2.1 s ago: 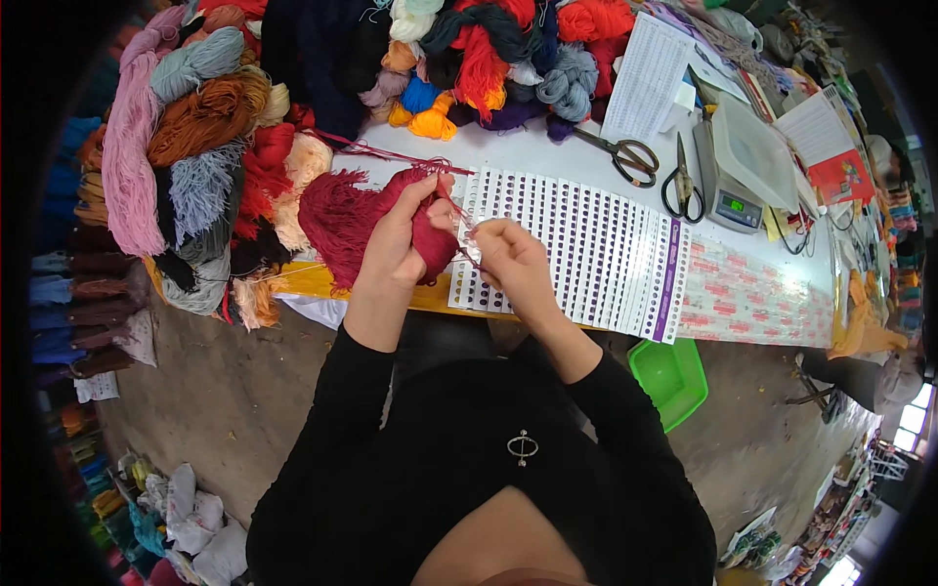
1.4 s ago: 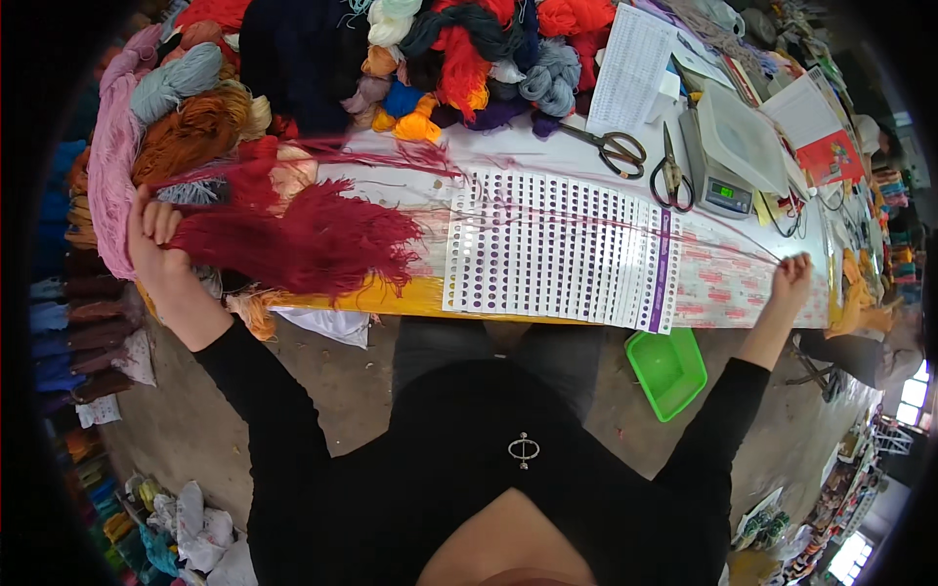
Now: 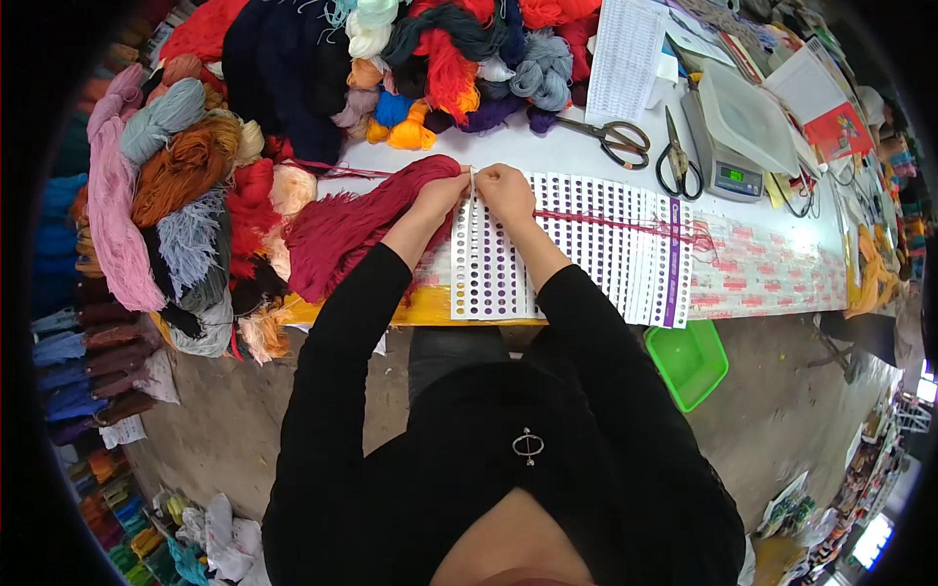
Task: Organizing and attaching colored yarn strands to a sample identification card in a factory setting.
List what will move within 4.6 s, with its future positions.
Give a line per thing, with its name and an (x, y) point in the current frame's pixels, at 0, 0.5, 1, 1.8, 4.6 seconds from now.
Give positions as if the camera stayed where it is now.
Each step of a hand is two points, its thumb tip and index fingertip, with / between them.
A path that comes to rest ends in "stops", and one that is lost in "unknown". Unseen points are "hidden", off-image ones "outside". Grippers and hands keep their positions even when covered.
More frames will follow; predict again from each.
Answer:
burgundy yarn bundle: (359, 224) (373, 229) (351, 236) (338, 246) (342, 245)
burgundy yarn strand: (589, 220) (552, 213) (394, 164) (381, 162) (381, 162)
red and dark green yarn bunch: (446, 51) (446, 51) (446, 51) (448, 42) outside
left hand: (473, 172)/(479, 182) (423, 151)/(429, 150) (314, 150)/(318, 147) (358, 241)/(368, 244) (362, 244)/(370, 245)
right hand: (483, 175)/(482, 178) (481, 179)/(489, 181) (466, 189)/(480, 170) (455, 44)/(463, 29) unknown

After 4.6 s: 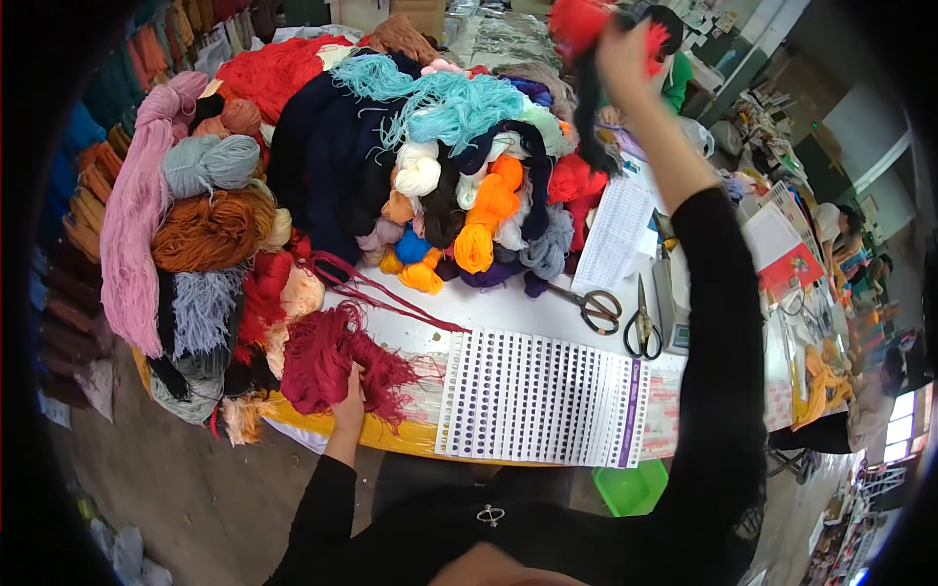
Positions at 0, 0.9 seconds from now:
burgundy yarn bundle: (334, 362) (314, 346)
red and dark green yarn bunch: (594, 44) (505, 138)
left hand: (354, 366)/(360, 369) (306, 349)/(302, 338)
right hand: (608, 18)/(626, 14) (627, 490)/(623, 492)

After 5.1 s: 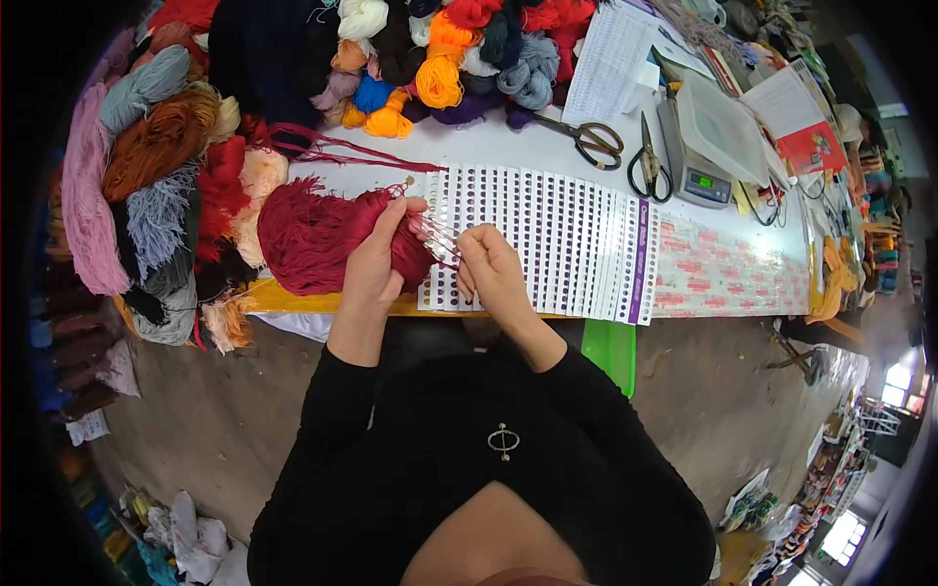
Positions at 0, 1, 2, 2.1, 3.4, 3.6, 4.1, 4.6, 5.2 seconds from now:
burgundy yarn bundle: (334, 239) (324, 237) (319, 235) (310, 233) (330, 209) (328, 210) (302, 216) (335, 223) (332, 226)
burgundy yarn strand: (444, 245) (441, 252) (669, 245) (663, 247) (567, 213) (554, 210) (357, 159) (367, 155) hidden
left hand: (396, 201)/(418, 204) (383, 207)/(399, 213) (296, 152)/(315, 147) (335, 155)/(356, 152) (437, 156)/(449, 156) (434, 166)/(432, 184) (264, 115)/(279, 119) (422, 168)/(455, 174) (401, 166)/(434, 162)
right hand: (461, 239)/(458, 250) (478, 240)/(475, 243) (631, 189)/(633, 181) (582, 184)/(582, 177) (465, 171)/(471, 172) (452, 178)/(464, 170) (444, 182)/(457, 165) (439, 196)/(436, 199) (468, 198)/(457, 208)

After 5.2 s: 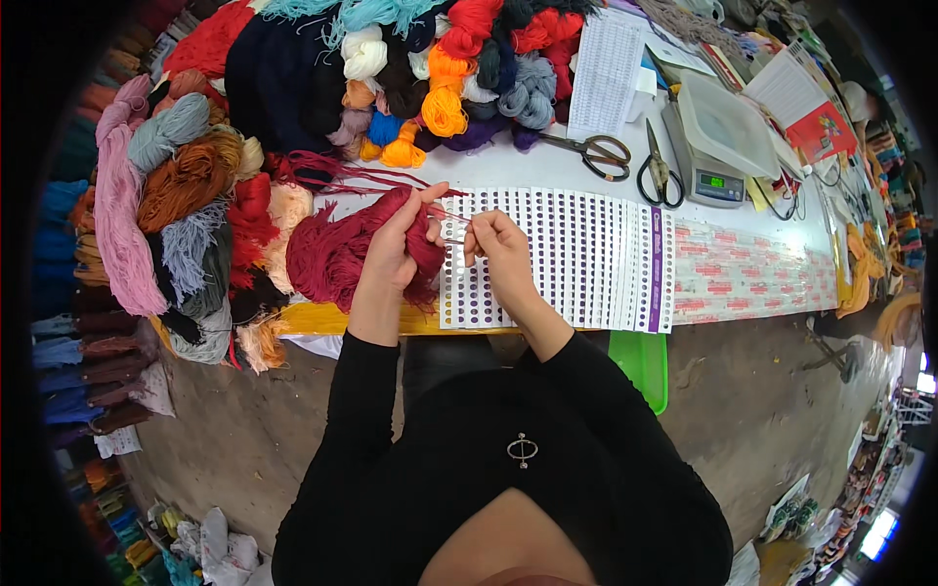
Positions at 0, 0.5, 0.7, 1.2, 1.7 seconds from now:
burgundy yarn bundle: (355, 252) (372, 257) (328, 259) (305, 260) (323, 249)
burgundy yarn strand: (456, 217) (504, 216) (591, 216) (741, 263) (747, 258)
left hand: (413, 194)/(445, 189) (330, 205)/(336, 238) (243, 214)/(249, 243) (165, 232)/(172, 200) (251, 164)/(266, 158)
right hand: (478, 220)/(469, 230) (588, 216)/(575, 208) (761, 238)/(754, 234) (828, 231)/(823, 227) (758, 196)/(758, 186)

